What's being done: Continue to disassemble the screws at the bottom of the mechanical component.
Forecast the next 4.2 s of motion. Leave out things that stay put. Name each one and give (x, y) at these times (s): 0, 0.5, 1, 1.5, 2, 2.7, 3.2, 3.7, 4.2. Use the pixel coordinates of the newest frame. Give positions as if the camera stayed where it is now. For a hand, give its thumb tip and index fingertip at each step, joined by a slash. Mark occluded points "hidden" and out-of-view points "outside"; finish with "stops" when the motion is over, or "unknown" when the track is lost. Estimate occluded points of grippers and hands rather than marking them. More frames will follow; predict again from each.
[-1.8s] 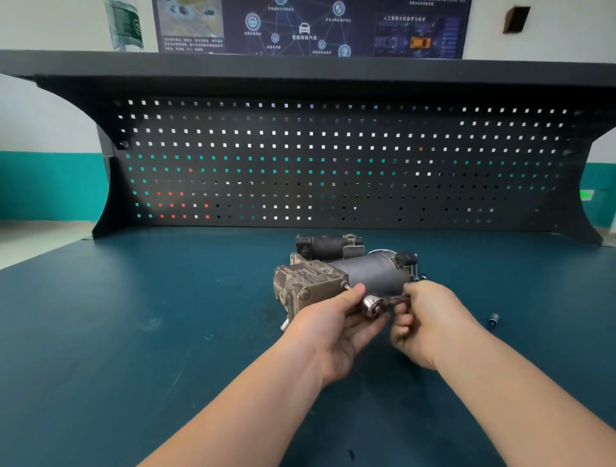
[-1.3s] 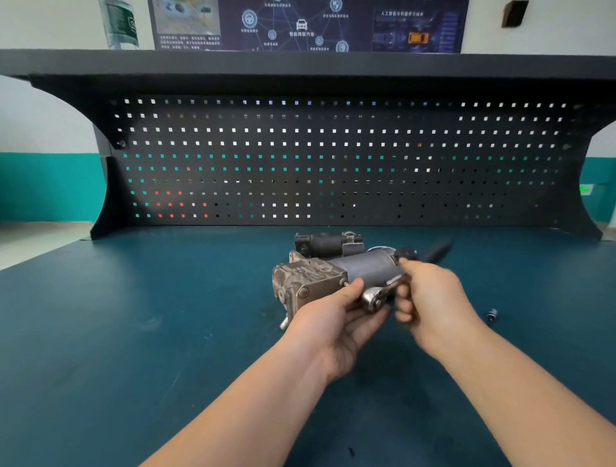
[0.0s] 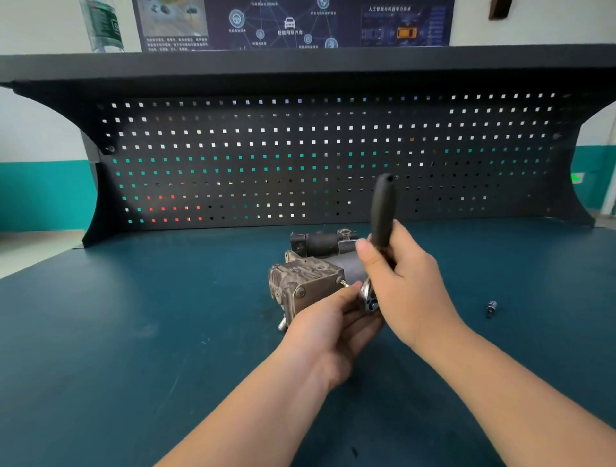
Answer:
ratchet wrench with black handle: (379, 245) (385, 242) (405, 252) (406, 268) (381, 236) (400, 240) (416, 244) (406, 244) (426, 260)
left hand: (370, 287)/(378, 293) (373, 282)/(380, 296) (372, 284)/(378, 292) (344, 253)/(335, 244) (347, 285)/(347, 271) (374, 273)/(403, 289) (394, 285)/(405, 293) (399, 280)/(410, 289) (396, 282)/(405, 291)
right hand: (359, 236)/(362, 249) (368, 231)/(376, 248) (393, 236)/(394, 258) (397, 252)/(396, 268) (361, 235)/(384, 261) (378, 242)/(394, 258) (392, 233)/(397, 253) (385, 243)/(390, 256) (418, 239)/(420, 260)

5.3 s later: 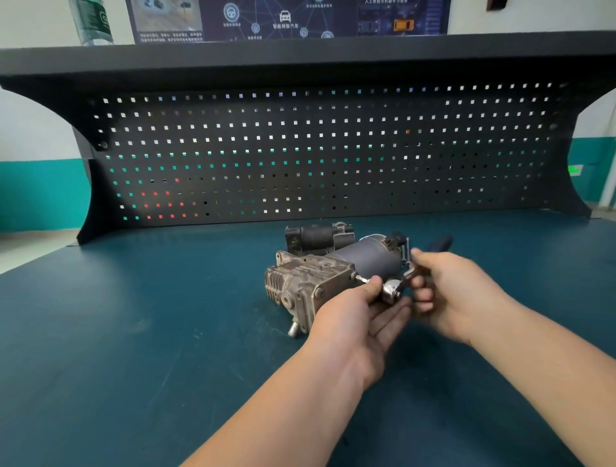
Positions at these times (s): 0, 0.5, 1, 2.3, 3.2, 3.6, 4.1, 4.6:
ratchet wrench with black handle: (416, 269) (412, 235) (362, 253) (370, 245) (408, 232) (416, 232) (414, 289) (413, 235)
left hand: (389, 281)/(398, 286) (386, 278)/(398, 282) (390, 275)/(400, 278) (387, 268)/(402, 276) (386, 275)/(398, 283) stops
right hand: (408, 246)/(412, 264) (395, 222)/(399, 247) (351, 268)/(361, 272) (357, 255)/(375, 263) (388, 224)/(393, 252) (397, 220)/(403, 247) (406, 274)/(410, 286) (396, 221)/(399, 249)

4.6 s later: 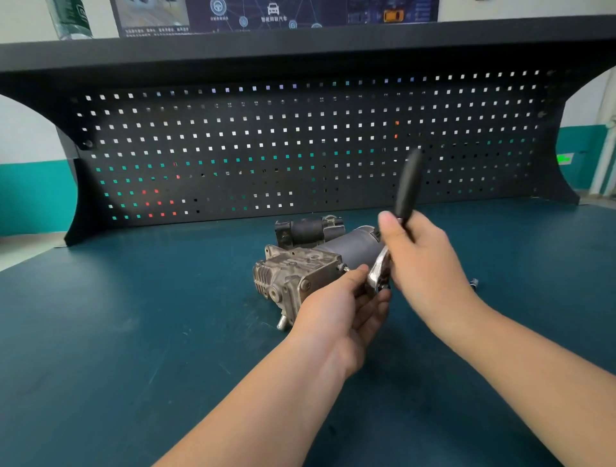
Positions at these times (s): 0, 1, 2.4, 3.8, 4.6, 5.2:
ratchet wrench with black handle: (398, 223) (405, 262) (403, 266) (481, 235) (509, 251) (403, 238)
small metal screw: (343, 268) (343, 268) (343, 268) (404, 279) hidden hidden
left hand: (374, 267)/(383, 278) (376, 268)/(382, 277) (369, 269)/(376, 280) (405, 280)/(396, 311) (406, 254)/(406, 250) (317, 335)/(322, 235)
right hand: (381, 211)/(384, 238) (398, 240)/(398, 255) (396, 247)/(393, 264) (488, 213)/(478, 226) (515, 242)/(494, 250) (395, 218)/(402, 237)

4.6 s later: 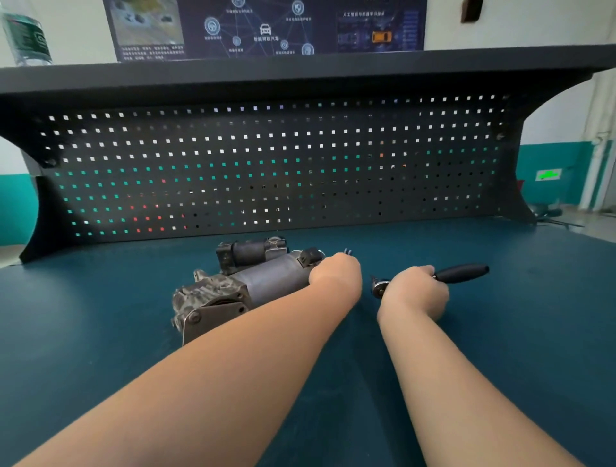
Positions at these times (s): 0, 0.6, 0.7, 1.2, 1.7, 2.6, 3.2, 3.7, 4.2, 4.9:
ratchet wrench with black handle: (431, 278) (304, 268) (284, 276) (264, 285) (262, 292) (295, 255) (296, 258) (287, 255) (289, 255) (296, 262)
left hand: (336, 279)/(341, 274) (206, 369)/(222, 265) (213, 366)/(231, 272) (219, 359)/(234, 282) (215, 370)/(237, 281) (255, 347)/(244, 272) (280, 299)/(298, 305) (273, 293)/(287, 316) (271, 290)/(303, 315) (263, 294)/(279, 333)
right hand: (434, 270)/(419, 276) (301, 248)/(300, 268) (277, 256)/(278, 277) (253, 264)/(254, 295) (260, 264)/(258, 301) (282, 241)/(293, 268) (285, 242)/(287, 276) (276, 237)/(284, 270) (279, 239)/(281, 272) (286, 245)/(288, 271)

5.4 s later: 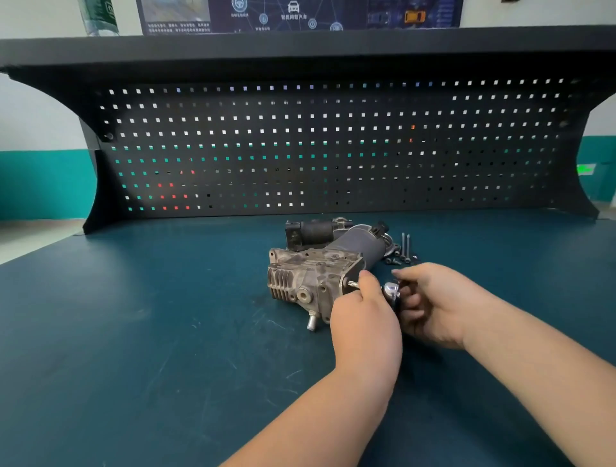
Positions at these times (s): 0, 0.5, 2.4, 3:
ratchet wrench with black handle: (404, 286) (405, 252) (405, 258) (402, 264)
right hand: (390, 268)/(398, 279) (399, 235)/(399, 260) (397, 241)/(400, 264) (395, 245)/(398, 266)

